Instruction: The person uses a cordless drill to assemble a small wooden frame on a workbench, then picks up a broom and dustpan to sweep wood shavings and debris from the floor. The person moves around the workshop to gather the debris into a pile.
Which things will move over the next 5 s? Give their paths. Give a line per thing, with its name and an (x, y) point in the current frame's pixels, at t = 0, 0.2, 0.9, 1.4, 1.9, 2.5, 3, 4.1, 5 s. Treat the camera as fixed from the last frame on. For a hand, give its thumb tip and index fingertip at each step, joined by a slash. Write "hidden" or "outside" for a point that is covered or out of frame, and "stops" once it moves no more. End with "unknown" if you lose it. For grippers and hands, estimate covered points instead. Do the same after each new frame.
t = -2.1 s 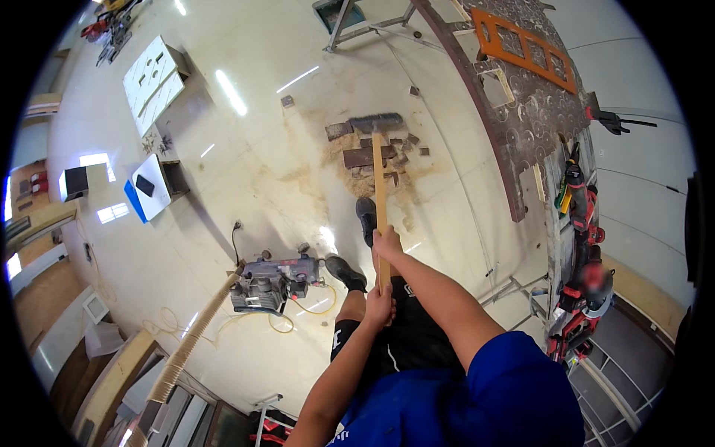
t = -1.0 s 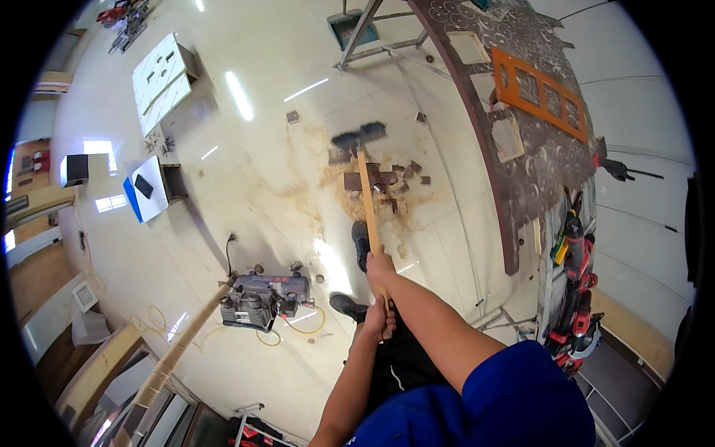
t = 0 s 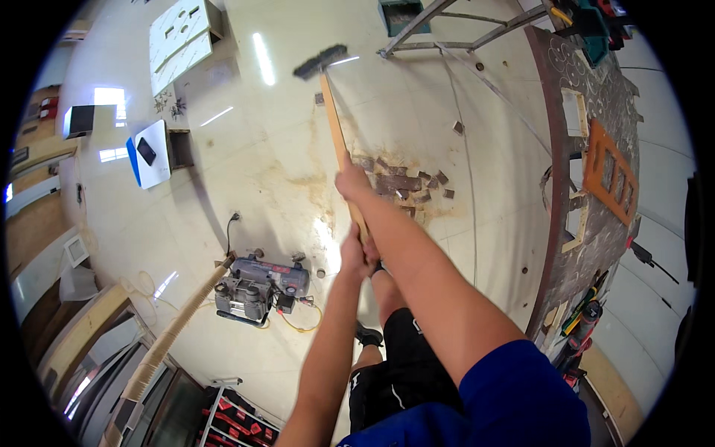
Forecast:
wooden-handled broom: (340, 145) (342, 177) (331, 253) (216, 182) (312, 250) (294, 276) (223, 138) (268, 299) (264, 270)
left hand: (354, 220)/(370, 227) (376, 272)/(387, 285) (366, 341)/(382, 345) (252, 229)/(267, 226) (381, 343)/(400, 348) (355, 377)/(371, 382) (244, 195)/(256, 197) (312, 382)/(326, 385) (325, 337)/(350, 340)
right hand: (342, 174)/(351, 150) (354, 219)/(361, 194) (350, 281)/(353, 259) (239, 199)/(241, 174) (355, 277)/(350, 250) (326, 294)/(329, 270) (242, 159)/(248, 138) (299, 322)/(301, 298) (313, 298)/(308, 274)

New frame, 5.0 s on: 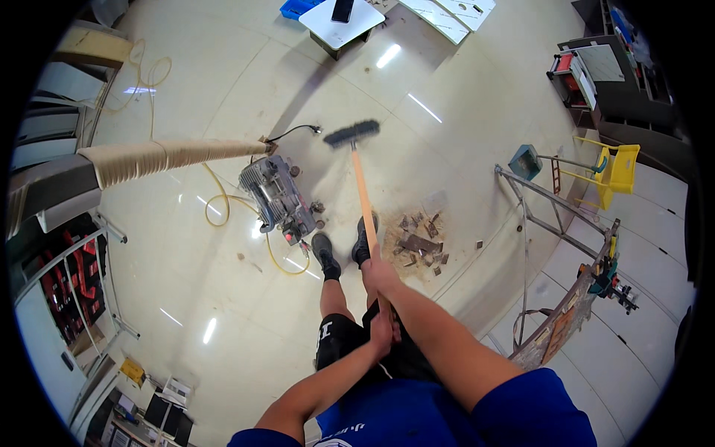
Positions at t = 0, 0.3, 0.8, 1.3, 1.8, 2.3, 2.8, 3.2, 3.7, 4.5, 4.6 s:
wooden-handled broom: (365, 207) (372, 250) (364, 275) (375, 285) (402, 311) (403, 307) (349, 331) (383, 327) (339, 354) (228, 313) (232, 314)
left hand: (384, 299)/(396, 315) (393, 340)/(398, 352) (372, 366)/(369, 374) (394, 359)/(402, 369) (414, 381)/(419, 388) (434, 363)/(442, 373) (384, 389)/(394, 396) (398, 385)/(403, 396) (323, 432)/(323, 444) (288, 359)/(296, 361) (295, 362)/(303, 364)
right hand: (370, 260)/(381, 241) (376, 296)/(388, 277) (362, 297)/(364, 294) (377, 302)/(378, 300) (394, 323)/(394, 321) (408, 318)/(410, 314) (360, 341)/(364, 339) (390, 334)/(391, 335) (328, 372)/(330, 369) (251, 320)/(252, 308) (257, 321)/(258, 309)

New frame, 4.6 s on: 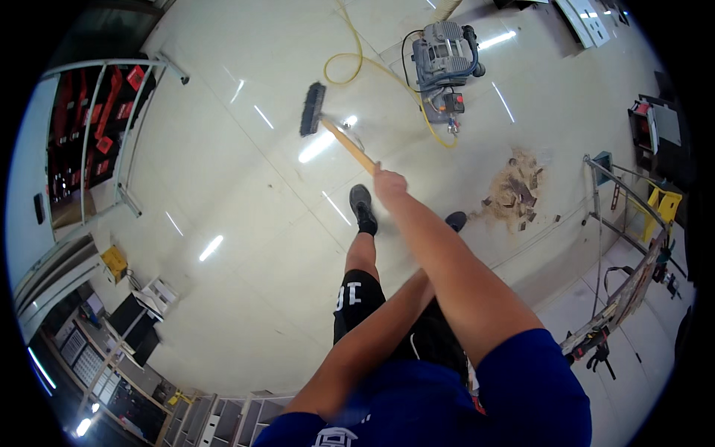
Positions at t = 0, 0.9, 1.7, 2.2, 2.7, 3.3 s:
wooden-handled broom: (355, 152) (519, 235) (413, 241) (476, 253) (444, 251) (482, 270)
left hand: (433, 240)/(444, 244) (536, 331)/(537, 333) (305, 305)/(299, 298) (417, 316)/(411, 316) (348, 329)/(345, 326) (405, 322)/(400, 316)
right hand: (379, 179)/(383, 165) (515, 261)/(518, 254) (348, 253)/(359, 253) (447, 261)/(447, 263) (404, 276)/(415, 274) (452, 275)/(454, 272)

